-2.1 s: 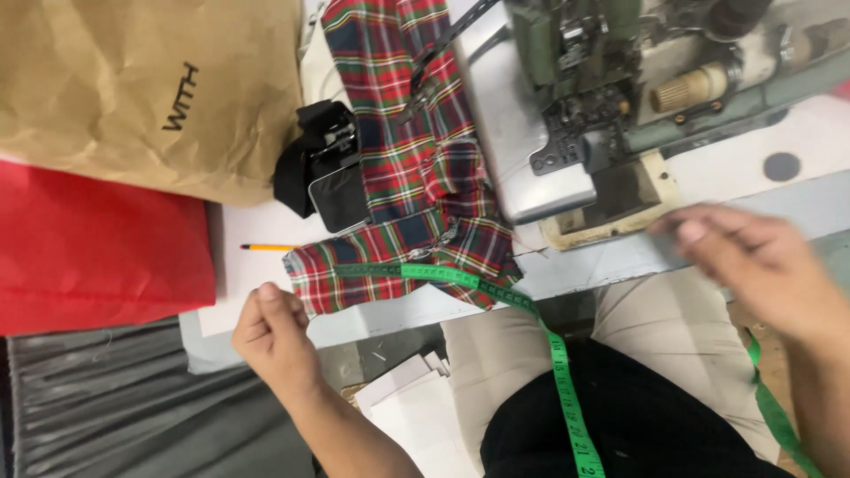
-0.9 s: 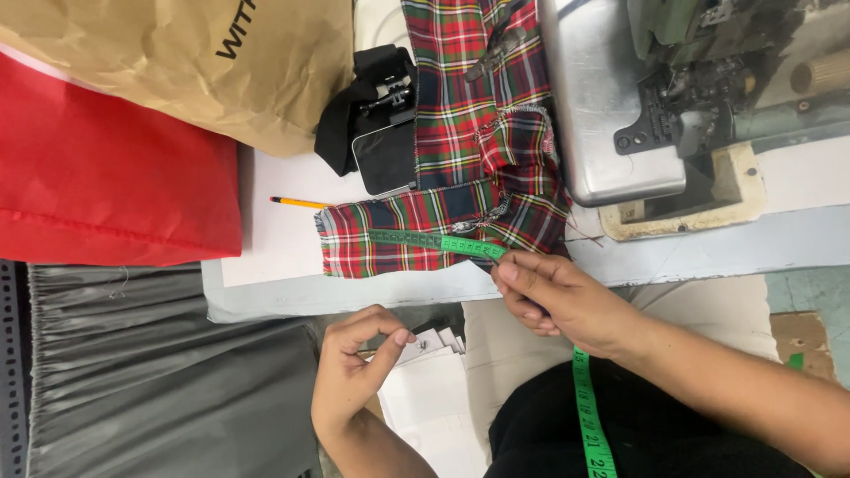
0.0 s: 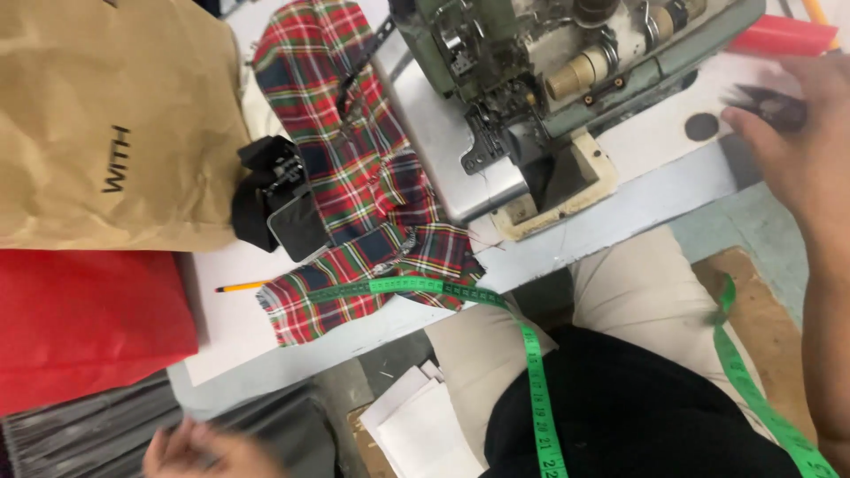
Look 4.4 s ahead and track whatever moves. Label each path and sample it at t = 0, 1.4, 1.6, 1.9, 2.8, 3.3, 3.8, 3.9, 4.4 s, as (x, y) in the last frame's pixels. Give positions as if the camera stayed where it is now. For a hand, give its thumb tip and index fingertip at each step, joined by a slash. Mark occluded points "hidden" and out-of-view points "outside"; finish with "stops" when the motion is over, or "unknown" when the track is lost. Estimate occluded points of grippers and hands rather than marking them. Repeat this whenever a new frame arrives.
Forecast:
purple thread snips: (770, 106) (803, 124) (803, 124) (803, 124) (759, 168) (576, 253) (748, 126) (751, 123) (768, 134)
left hand: (230, 408)/(186, 407) (592, 296)/(609, 281) (589, 300)/(582, 295) (531, 282)/(531, 282) (521, 253)/(520, 251) (521, 252)/(519, 252) (522, 257)/(523, 254) (521, 259)/(521, 253) (510, 257)/(515, 253)
right hand: (733, 114)/(774, 74) (607, 325)/(582, 317) (642, 318)/(610, 311) outside/(804, 256) (749, 173)/(735, 169) (568, 267)/(572, 243) (726, 142)/(754, 111) (733, 126)/(762, 99) (779, 8)/(799, 14)

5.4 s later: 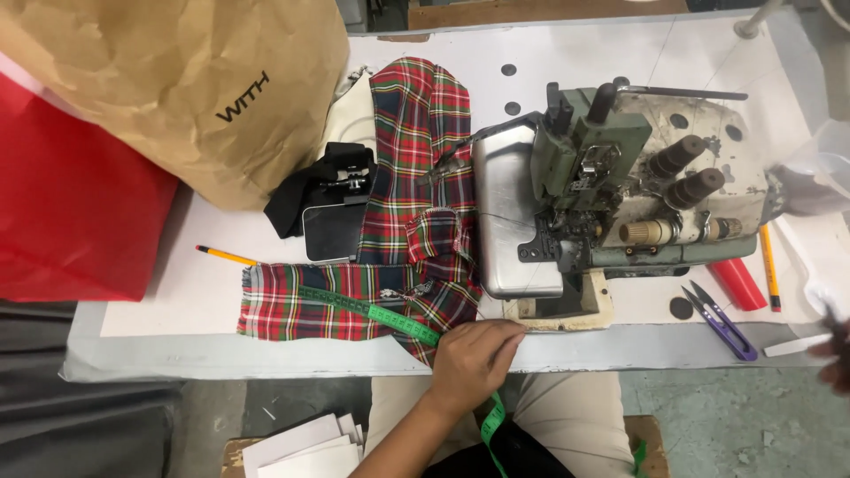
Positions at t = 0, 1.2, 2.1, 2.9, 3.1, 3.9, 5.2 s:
curved metal tweezers: hidden (651, 355) (658, 337) (654, 332) (613, 323) (577, 271) (602, 267)
left hand: (519, 336)/(522, 331) (502, 243)/(492, 249) (552, 180)/(542, 223) (538, 185)/(545, 213) (543, 190)/(548, 211) (568, 179)/(569, 186) (583, 209)/(582, 201)
right hand: (830, 333)/(803, 342) (658, 381)/(655, 357) (654, 351)/(655, 330) (650, 343)/(651, 322) (616, 312)/(594, 295) (579, 233)/(561, 234) (560, 291)/(553, 261)

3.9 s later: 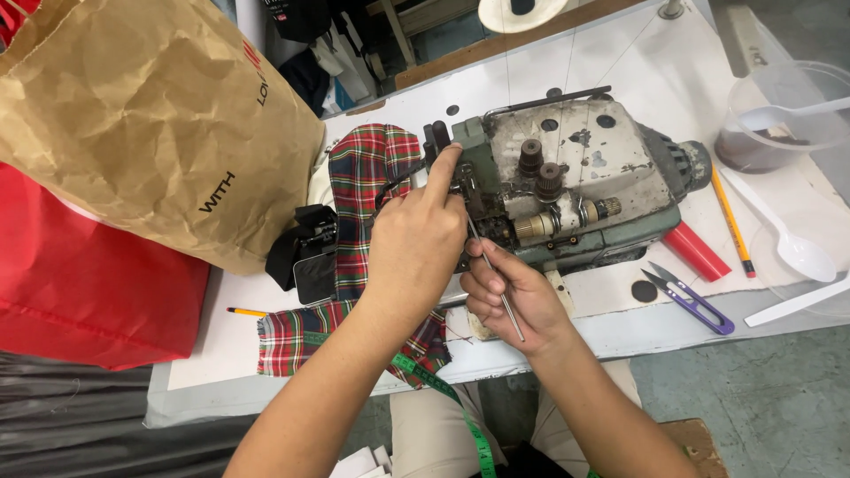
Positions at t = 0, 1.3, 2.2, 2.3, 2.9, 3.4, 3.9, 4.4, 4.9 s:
curved metal tweezers: (495, 279) (496, 272) (502, 331) (507, 352) (617, 329) (602, 318) (595, 314) (549, 297) (497, 270)
left hand: (438, 204)/(444, 209) (443, 227)/(442, 220) (440, 352)/(449, 342) (435, 377)/(444, 366) (376, 269)/(368, 280) (444, 211)/(438, 221) (453, 205)/(445, 218) (459, 202)/(450, 216) (461, 197)/(451, 215)
right hand: (489, 245)/(472, 249) (458, 300)/(456, 274) (469, 344)/(484, 357) (469, 362)/(485, 377) (575, 338)/(570, 338) (567, 321)/(565, 323) (564, 319)/(578, 338) (553, 290)/(525, 303) (492, 246)/(477, 257)

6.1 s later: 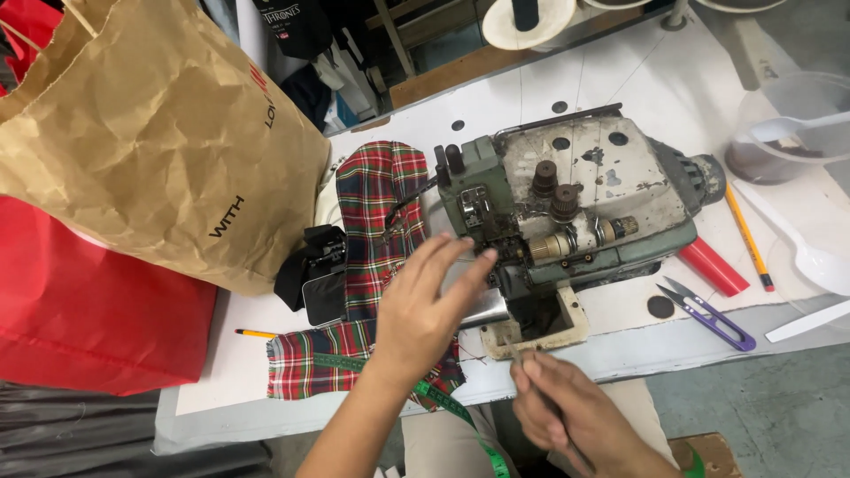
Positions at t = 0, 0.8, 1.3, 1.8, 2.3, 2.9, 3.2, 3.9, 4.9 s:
curved metal tweezers: (554, 414) (527, 344) (553, 313) (549, 325) (556, 327) (555, 388) (573, 397) hidden (587, 340)
left hand: (490, 281)/(487, 255) (481, 372)/(495, 401) (475, 325)/(478, 312) (475, 227)/(474, 221) (485, 233)/(484, 233) (460, 283)/(458, 274) (521, 358)/(517, 345) (515, 354)/(514, 350) (489, 339)/(485, 341)
right hand: (525, 361)/(523, 388) (511, 345)/(502, 324) (529, 320)/(516, 304) (529, 327)/(516, 316) (533, 327)/(519, 314) (539, 383)/(519, 373) (563, 395)/(542, 384) unknown

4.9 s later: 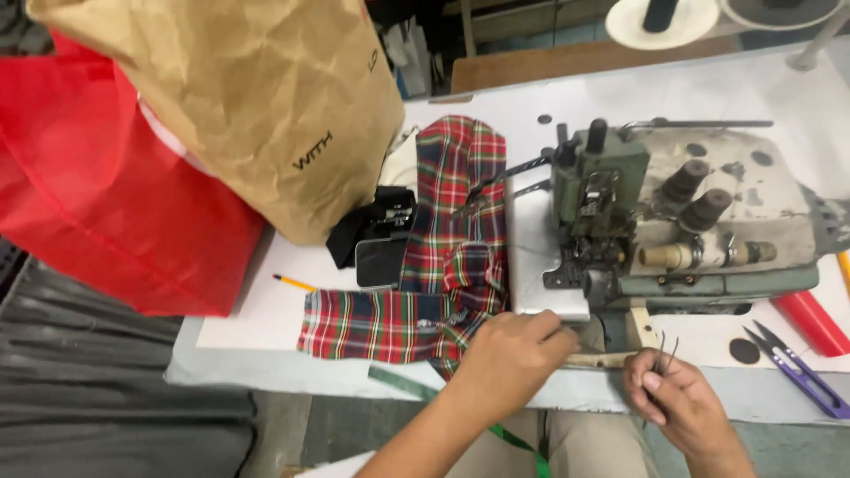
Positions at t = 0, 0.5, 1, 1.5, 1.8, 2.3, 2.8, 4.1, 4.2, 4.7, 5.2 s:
curved metal tweezers: (659, 373) (667, 365) (641, 366) (613, 397) (560, 429) (520, 431) (545, 431) (645, 448) (645, 444) (611, 375) (598, 347)
left hand: (565, 347)/(562, 348) (530, 271)/(528, 280) (533, 320)/(542, 332) (453, 337)/(461, 346) (437, 358)/(449, 361) (466, 396)/(481, 390) (503, 401)/(515, 400) (575, 370)/(608, 390) (534, 345)/(582, 361) (543, 269)/(572, 257) (554, 271)/(585, 265)
right hand: (644, 376)/(635, 384) (650, 367)/(639, 376) (650, 354)/(623, 332) (610, 400)/(603, 359) (561, 437)/(551, 421) (521, 455)/(527, 444) (548, 451)/(553, 449) (643, 452)/(665, 477) (638, 447)/(661, 473) (603, 355)/(619, 391) (593, 319)/(614, 357)

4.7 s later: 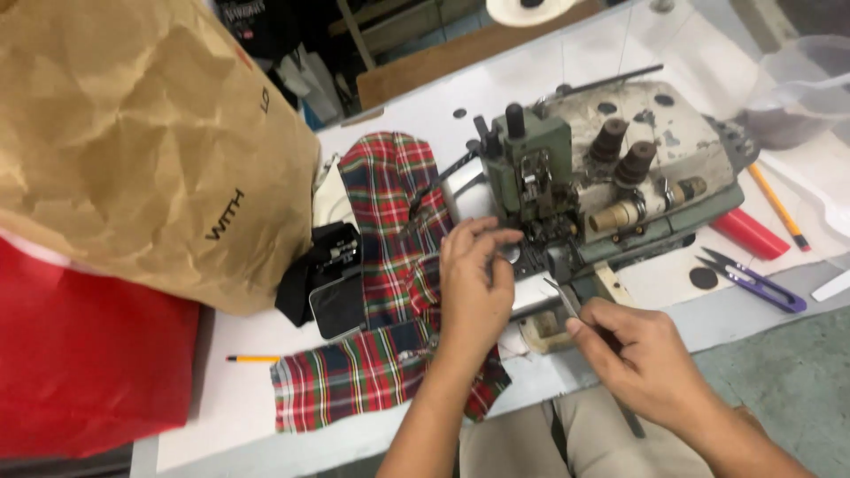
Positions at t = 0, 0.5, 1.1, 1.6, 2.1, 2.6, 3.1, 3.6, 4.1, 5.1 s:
curved metal tweezers: (588, 339) (569, 315) (563, 310) stops
right hand: (576, 322)/(600, 350) (556, 290)/(586, 319) (550, 284)/(578, 310) stops

